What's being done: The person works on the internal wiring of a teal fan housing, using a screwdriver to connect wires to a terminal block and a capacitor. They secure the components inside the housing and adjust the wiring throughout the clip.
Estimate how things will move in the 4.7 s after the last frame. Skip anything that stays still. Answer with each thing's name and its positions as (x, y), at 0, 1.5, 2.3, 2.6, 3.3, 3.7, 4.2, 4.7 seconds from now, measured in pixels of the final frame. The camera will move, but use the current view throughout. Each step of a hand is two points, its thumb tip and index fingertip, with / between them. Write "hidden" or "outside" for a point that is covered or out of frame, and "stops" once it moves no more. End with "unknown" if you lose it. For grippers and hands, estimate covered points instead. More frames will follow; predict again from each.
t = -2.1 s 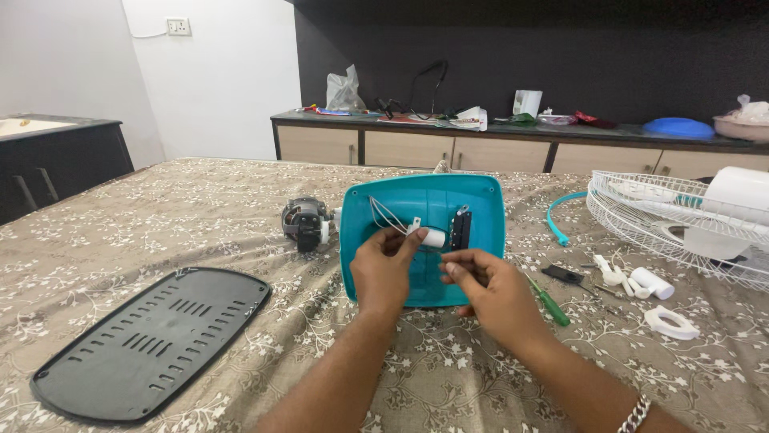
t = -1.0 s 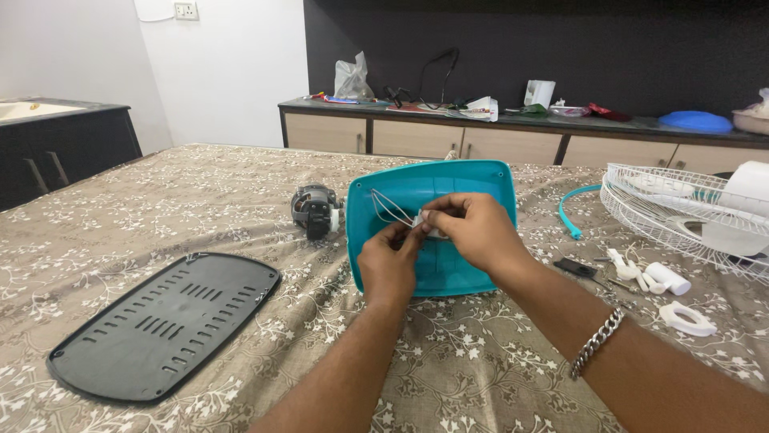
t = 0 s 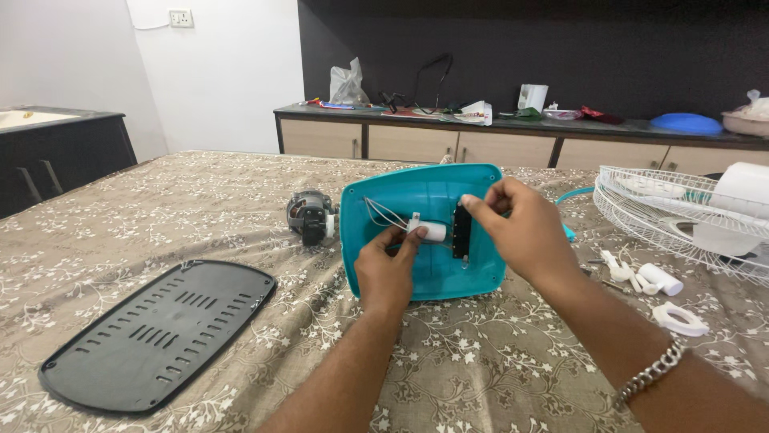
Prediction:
green screwdriver: hidden (506, 190) (449, 224) (445, 227) hidden hidden hidden hidden
right hand: (469, 203)/(487, 214) (490, 197)/(496, 187) (440, 233)/(455, 221) (433, 233)/(450, 220) (425, 239)/(407, 208) (418, 241)/(397, 209) (428, 242)/(415, 209) (428, 242)/(411, 204)

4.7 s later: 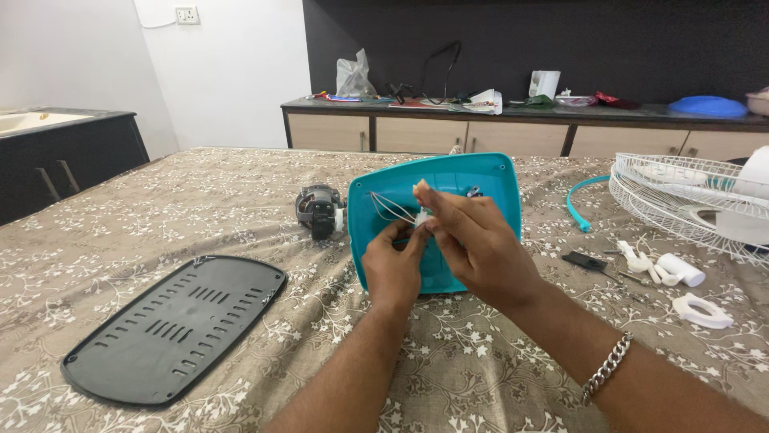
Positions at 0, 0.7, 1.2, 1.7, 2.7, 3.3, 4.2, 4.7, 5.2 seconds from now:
left hand: (426, 226)/(412, 224) (426, 224)/(410, 220) (408, 207)/(379, 192) (414, 244)/(427, 203) (420, 240)/(424, 201) (413, 243)/(424, 200) (418, 240)/(421, 204) stops
right hand: (435, 233)/(416, 194) (432, 237)/(411, 200) (445, 228)/(424, 191) (455, 226)/(437, 193) (440, 231)/(425, 195) (451, 225)/(437, 188) (446, 233)/(428, 199) (438, 224)/(434, 214) (450, 229)/(442, 201)

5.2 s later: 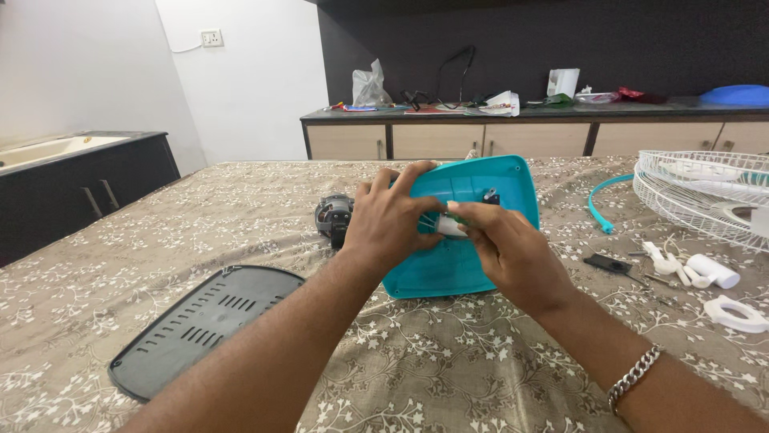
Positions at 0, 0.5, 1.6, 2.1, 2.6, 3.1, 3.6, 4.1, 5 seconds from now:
green screwdriver: (459, 221) (452, 226) (353, 382) (405, 366) (452, 351) (572, 274) (565, 300) stops
right hand: (466, 234)/(458, 208) (453, 234)/(450, 217) (363, 392)/(369, 373) unknown

